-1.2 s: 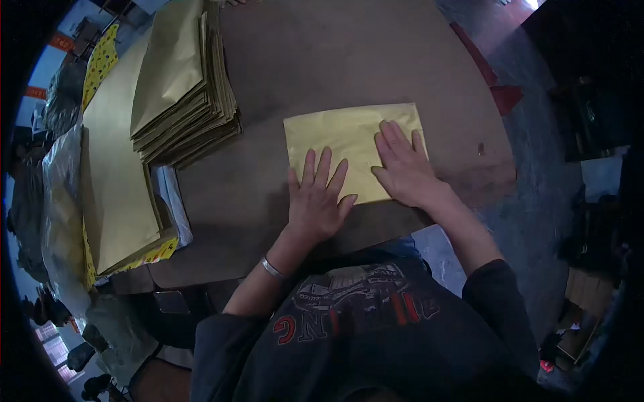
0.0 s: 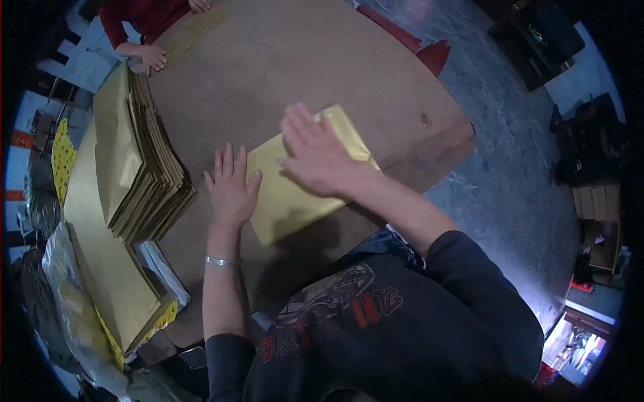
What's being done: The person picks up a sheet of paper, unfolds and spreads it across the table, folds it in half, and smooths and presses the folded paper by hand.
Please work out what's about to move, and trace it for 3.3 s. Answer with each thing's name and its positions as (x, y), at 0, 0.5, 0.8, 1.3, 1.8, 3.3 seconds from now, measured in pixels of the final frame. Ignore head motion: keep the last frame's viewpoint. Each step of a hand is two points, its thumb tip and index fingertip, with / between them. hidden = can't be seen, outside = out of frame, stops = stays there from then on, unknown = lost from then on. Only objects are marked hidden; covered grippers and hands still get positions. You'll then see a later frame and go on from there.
left hand: (256, 175)/(240, 149) (255, 173)/(241, 149) (275, 180)/(266, 157) (342, 159)/(337, 134) (359, 169)/(337, 132) (333, 165)/(329, 141)
right hand: (284, 164)/(289, 122) (338, 167)/(343, 132) (394, 153)/(394, 135) (384, 154)/(379, 142) (393, 160)/(384, 150) (335, 153)/(340, 120)

